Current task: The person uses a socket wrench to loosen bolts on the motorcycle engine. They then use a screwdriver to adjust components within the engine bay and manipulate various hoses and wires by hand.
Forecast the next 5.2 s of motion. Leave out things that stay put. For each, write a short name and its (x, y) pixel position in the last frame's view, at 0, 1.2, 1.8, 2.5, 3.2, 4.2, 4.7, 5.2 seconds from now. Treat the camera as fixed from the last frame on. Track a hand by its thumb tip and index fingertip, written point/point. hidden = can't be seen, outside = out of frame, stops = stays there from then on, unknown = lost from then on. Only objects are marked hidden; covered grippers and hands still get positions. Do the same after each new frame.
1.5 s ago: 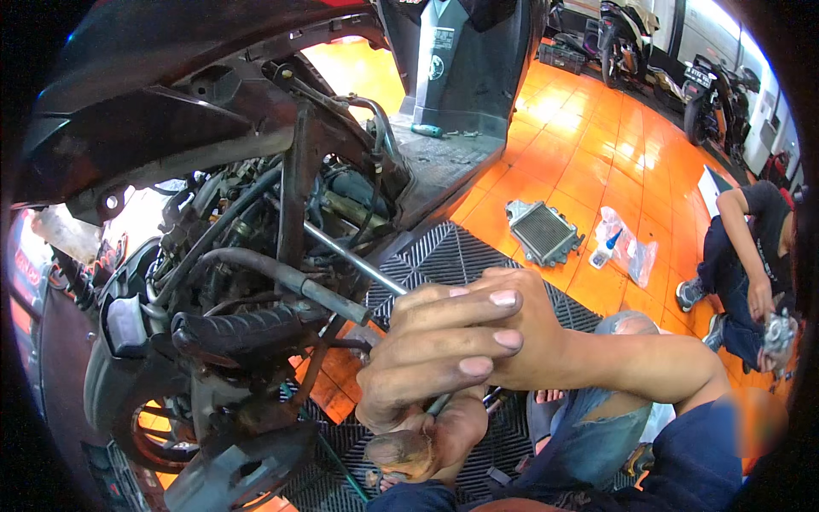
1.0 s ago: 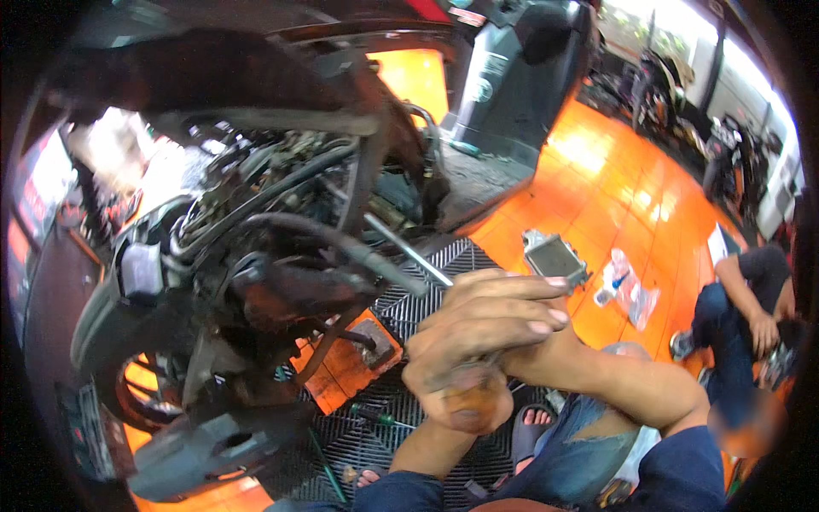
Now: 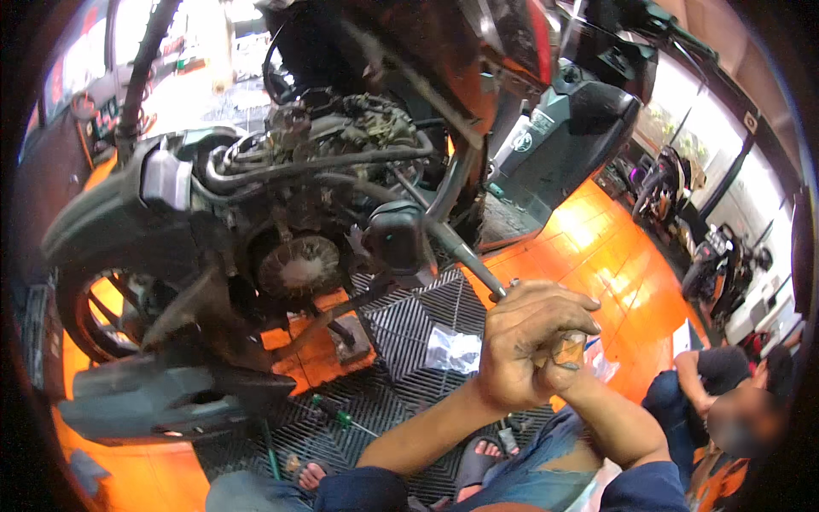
long steel T-handle socket wrench: (463, 253) (449, 424) (461, 428) (532, 306) (495, 257) (470, 246) (462, 255) (484, 277)
left hand: (583, 363)/(584, 326) (456, 353)/(453, 350) (465, 355)/(455, 352) (419, 310)/(420, 306) (496, 258)/(511, 250) (555, 408)/(546, 349) (586, 367)/(587, 319) (593, 380)/(589, 325)
right hand: (504, 355)/(509, 326) (487, 420)/(486, 401) (503, 418)/(503, 412) (592, 369)/(596, 339) (543, 315)/(532, 282) (544, 329)/(539, 292) (531, 362)/(536, 339) (520, 368)/(527, 345)

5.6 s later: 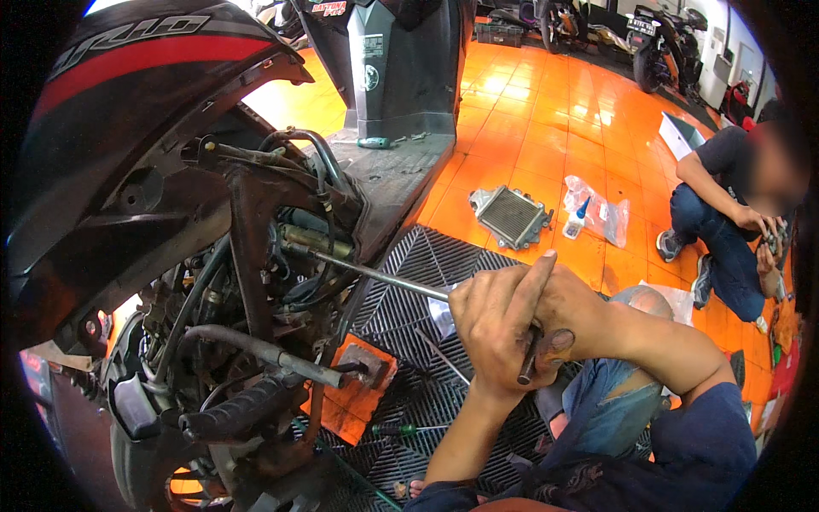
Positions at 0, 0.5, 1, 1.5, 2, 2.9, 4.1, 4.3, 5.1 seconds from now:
long steel T-handle socket wrench: (409, 284) (396, 272) (388, 269) (388, 269) (395, 272) (386, 268) (393, 271) stops
left hand: (573, 336)/(543, 255) (526, 311)/(507, 232) (528, 285)/(521, 249) (521, 282)/(515, 260) (553, 278)/(513, 260) (554, 303)/(518, 247) (541, 293)/(511, 252) (551, 301)/(514, 251) (541, 284)/(514, 259)
right hand: (516, 344)/(520, 323) (503, 324)/(508, 308) (509, 304)/(509, 295) (504, 307)/(508, 297) (489, 321)/(489, 304) (502, 305)/(498, 286) (505, 311)/(503, 296) (501, 320)/(506, 300) (491, 333)/(494, 307)

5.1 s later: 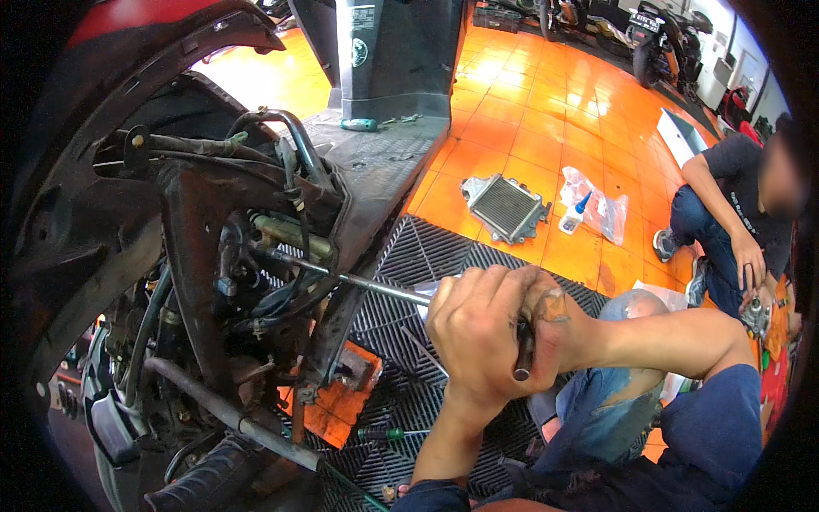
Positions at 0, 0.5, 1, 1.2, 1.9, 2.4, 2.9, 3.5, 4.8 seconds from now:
long steel T-handle socket wrench: (381, 288) (389, 288) (386, 289) (370, 307) (368, 330) (373, 327) (367, 325) (373, 340) (368, 332)
left hand: (562, 313)/(528, 277) (549, 304)/(530, 280) (548, 308)/(529, 274) (585, 325)/(551, 270) (557, 398)/(534, 287) (547, 430)/(525, 304) (563, 391)/(533, 292) (551, 399)/(513, 346) (477, 419)/(474, 384)
right hand: (495, 359)/(500, 329) (494, 355)/(493, 322) (493, 352)/(490, 325) (514, 357)/(501, 330) (491, 375)/(503, 358) (493, 385)/(509, 373) (504, 372)/(510, 362) (497, 389)/(509, 375) (475, 392)/(486, 376)

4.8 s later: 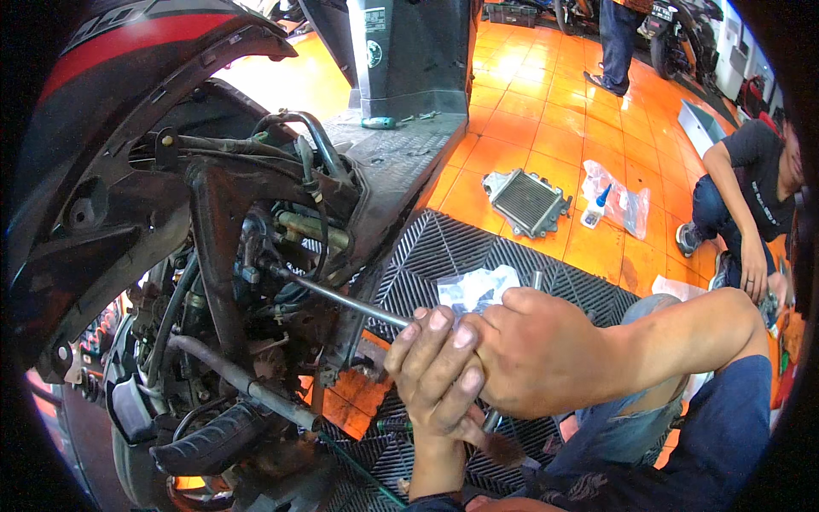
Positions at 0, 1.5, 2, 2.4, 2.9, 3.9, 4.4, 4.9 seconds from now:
long steel T-handle socket wrench: (376, 312) (384, 314) (380, 315) (377, 319) (378, 315) (389, 317) (391, 312) (397, 287)
left hand: (478, 400)/(473, 363) (576, 386)/(517, 284) (549, 396)/(513, 300) (537, 420)/(512, 312) (534, 385)/(519, 306) (542, 380)/(514, 308) (550, 377)/(521, 306) (536, 351)/(524, 265)
right hand: (481, 375)/(492, 360) (481, 395)/(495, 364) (490, 383)/(500, 369) (483, 399)/(493, 381) (473, 401)/(481, 372) (463, 405)/(473, 387) (473, 406)/(483, 388) (487, 343)/(489, 324)

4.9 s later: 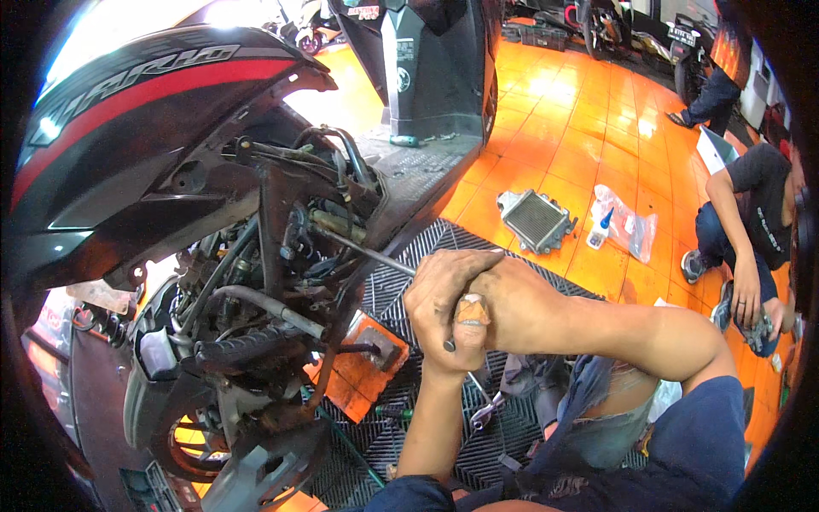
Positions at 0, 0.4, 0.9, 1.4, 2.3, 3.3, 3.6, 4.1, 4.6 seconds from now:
long steel T-handle socket wrench: (397, 265) (385, 263) (385, 260) (387, 252) (406, 256) (374, 257) (380, 269) (375, 272) (370, 274)
left hand: (483, 313)/(489, 256) (468, 325)/(474, 253) (490, 303)/(470, 271) (474, 289)/(468, 255) (513, 310)/(500, 263) (505, 314)/(514, 268) (486, 302)/(498, 291) (480, 330)/(488, 294) (492, 365)/(486, 278)
right hand: (466, 323)/(470, 308) (468, 318)/(475, 308) (455, 325)/(465, 317) (445, 293)/(454, 287) (491, 309)/(498, 302) (498, 317)/(498, 307) (484, 326)/(489, 323) (479, 335)/(479, 333) (470, 316)/(474, 306)

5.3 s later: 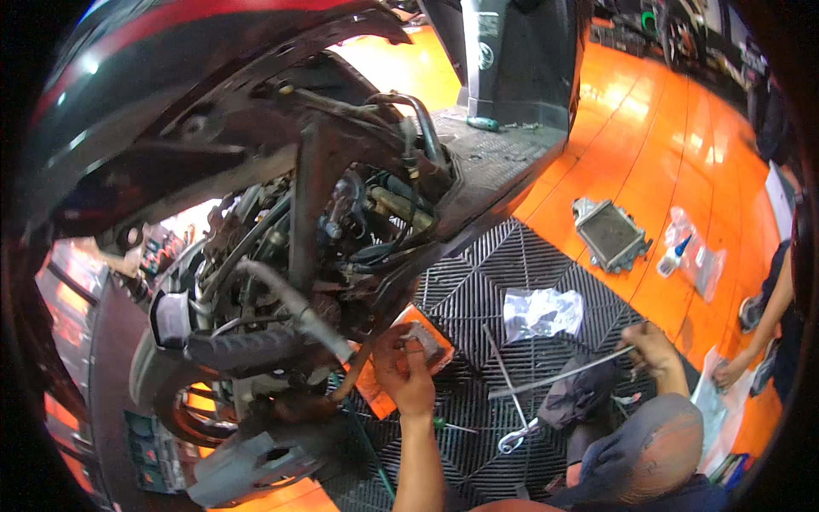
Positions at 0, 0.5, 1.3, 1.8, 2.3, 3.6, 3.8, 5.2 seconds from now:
long steel T-handle socket wrench: (563, 375) (519, 390) (534, 366) stops
left hand: (418, 340)/(409, 328) (370, 277)/(361, 268) (392, 291)/(390, 274) (396, 297)/(387, 286) (375, 313)/(366, 297) (324, 262)/(354, 258) (332, 268)/(355, 265) (332, 282)/(347, 274)
right hand: (630, 332)/(630, 340) (567, 355)/(554, 329) (390, 253)/(384, 226) (366, 254)/(371, 233) (363, 256)/(359, 235) (369, 265)/(373, 246) (372, 251)/(372, 241) (361, 265)/(360, 251)

